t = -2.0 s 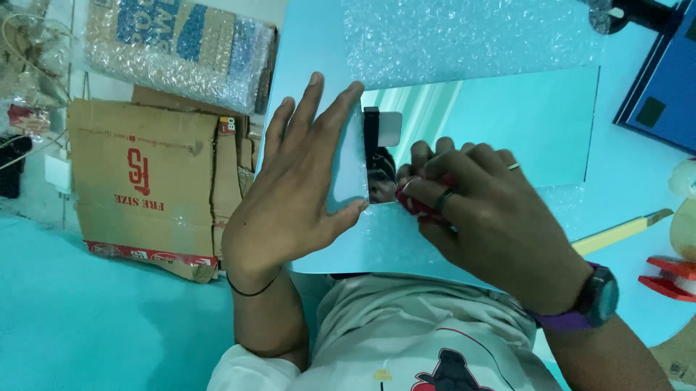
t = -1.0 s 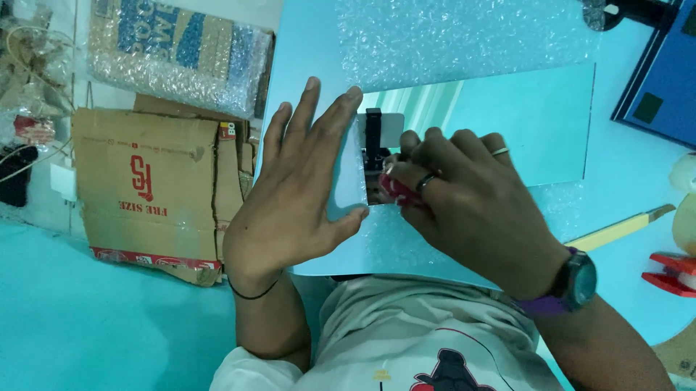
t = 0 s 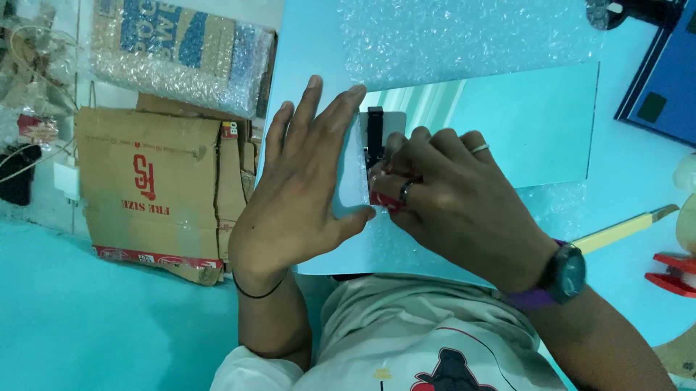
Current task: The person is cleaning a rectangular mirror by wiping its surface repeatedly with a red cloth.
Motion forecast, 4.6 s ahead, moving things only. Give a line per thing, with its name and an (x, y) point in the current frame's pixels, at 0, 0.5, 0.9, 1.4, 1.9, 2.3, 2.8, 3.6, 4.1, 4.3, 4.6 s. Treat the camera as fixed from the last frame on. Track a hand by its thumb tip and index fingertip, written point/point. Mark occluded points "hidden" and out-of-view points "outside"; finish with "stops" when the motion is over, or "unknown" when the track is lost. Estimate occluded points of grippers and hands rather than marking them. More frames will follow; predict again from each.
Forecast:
red patterned cloth: (384, 189) (383, 194) (381, 189) (490, 177) (567, 173) (612, 172) (575, 144) (458, 83) (359, 96) (357, 109) (357, 157)
left hand: (375, 210)/(359, 97) (376, 208)/(357, 97) (379, 206)/(360, 96) (378, 206)/(360, 97) (377, 207)/(361, 97) (378, 207)/(365, 98) (385, 206)/(367, 97) (384, 209)/(364, 94) (390, 201)/(351, 86) (391, 202)/(350, 84) (383, 203)/(354, 87)
right hand: (388, 204)/(385, 195) (387, 199)/(380, 194) (387, 189)/(383, 191) (477, 209)/(467, 183) (558, 193)/(564, 169) (604, 184)/(607, 159) (581, 154)/(597, 120) (458, 108)/(478, 97) (375, 113)/(368, 107) (383, 129)/(371, 111) (371, 174)/(366, 154)

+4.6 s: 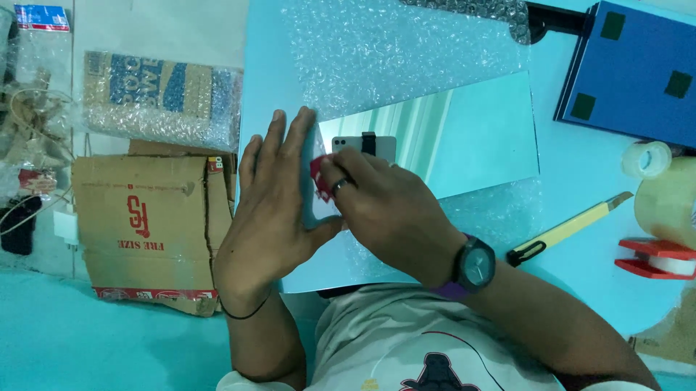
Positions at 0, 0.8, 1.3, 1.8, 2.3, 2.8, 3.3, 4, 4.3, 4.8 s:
red patterned cloth: (321, 177) (485, 168) (365, 187) (459, 171) (496, 180) (402, 200) (468, 164) (369, 189) (431, 174) (531, 121)
left hand: (352, 217)/(307, 117) (355, 219)/(313, 118) (357, 222)/(311, 115) (357, 220)/(322, 120) (358, 218)/(322, 121) (358, 219)/(324, 124) (359, 221)/(329, 125) (356, 222)/(326, 124) stops
right hand: (336, 191)/(328, 173) (486, 190)/(488, 161) (384, 196)/(382, 192) (484, 175)/(474, 158) (514, 196)/(490, 170) (414, 210)/(382, 207) (489, 178)/(471, 148) (381, 193)/(380, 195) (445, 193)/(415, 183) (543, 130)/(550, 100)

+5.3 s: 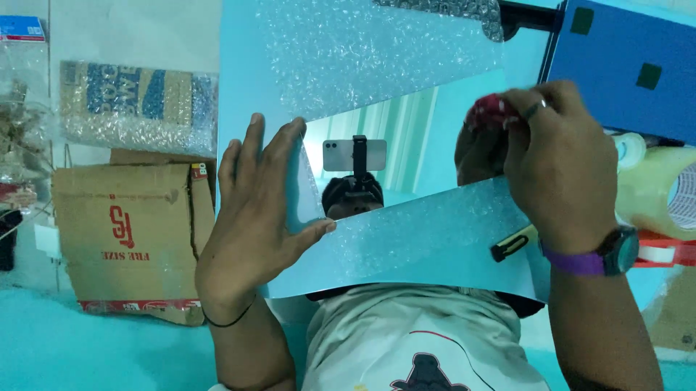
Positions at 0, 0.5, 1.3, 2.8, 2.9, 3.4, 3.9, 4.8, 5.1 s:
red patterned cloth: (493, 113) (509, 166) (449, 98) (464, 103) (472, 101) (333, 144) (386, 105) (326, 146) (339, 163)
right hand: (517, 115)/(514, 93) (536, 182)/(525, 148) (441, 103)/(459, 96) (445, 118)/(468, 100) (468, 107)/(490, 92) (343, 158)/(329, 144) (394, 111)/(397, 114) (345, 162)/(335, 145) (338, 193)/(339, 178)

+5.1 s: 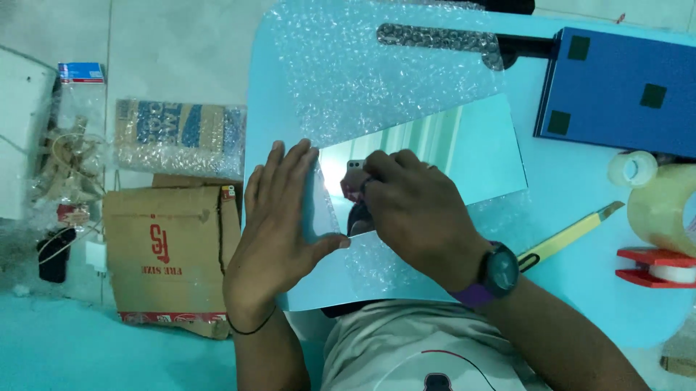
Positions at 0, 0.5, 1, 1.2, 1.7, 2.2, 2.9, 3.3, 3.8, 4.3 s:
red patterned cloth: (352, 185) (330, 161) (365, 207) (415, 203) (427, 196) (437, 190) (524, 169) (488, 115) (498, 166) (512, 184)
right hand: (352, 211)/(353, 198) (344, 163)/(340, 166) (380, 213)/(364, 201) (423, 222)/(408, 194) (427, 201)/(440, 192) (421, 208)/(431, 186) (531, 176)/(542, 156) (518, 128)/(510, 87) (527, 176)/(507, 151) (539, 200)/(521, 168)

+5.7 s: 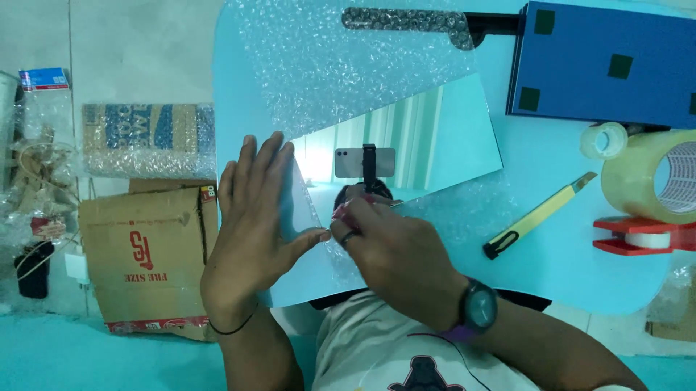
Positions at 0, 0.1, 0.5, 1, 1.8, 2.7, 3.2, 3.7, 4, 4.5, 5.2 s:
red patterned cloth: (348, 211) (345, 210) (452, 176) (407, 183) (365, 120) (424, 99) (342, 137) (396, 104) (307, 143) (443, 97) (456, 109)
right hand: (343, 233)/(340, 219) (337, 235)/(335, 223) (451, 184)/(452, 169) (404, 178)/(416, 178) (374, 124)/(380, 127) (433, 99)/(447, 107) (344, 188)/(319, 145) (397, 98)/(418, 102) (332, 158)/(330, 162) (439, 93)/(460, 94) (444, 124)/(462, 113)

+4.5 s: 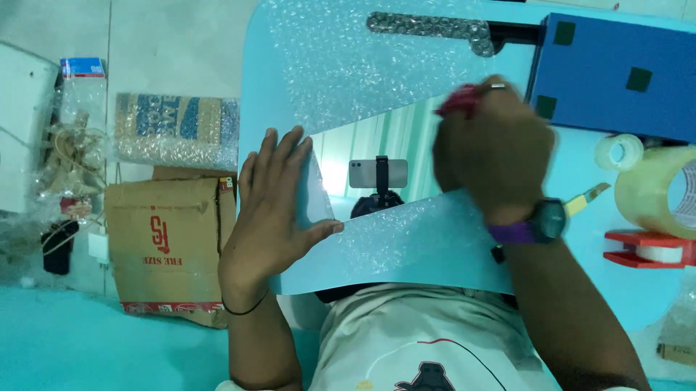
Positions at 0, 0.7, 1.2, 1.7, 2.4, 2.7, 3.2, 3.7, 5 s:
red patterned cloth: (460, 102) (472, 114) (333, 174) (370, 153) (326, 176) (350, 208) (485, 168) (480, 139) (374, 119)
yellow utility knife: (574, 205) (574, 205) (574, 205) (574, 205) (553, 215) (546, 215) (537, 234) (530, 248) (530, 248)
right hand: (456, 98)/(476, 99) (459, 128)/(478, 118) (351, 207)/(351, 178) (381, 158)/(371, 152) (349, 177)/(335, 178) (371, 222)/(347, 214) (490, 182)/(479, 151) (491, 148)/(491, 124) (378, 128)/(390, 129)

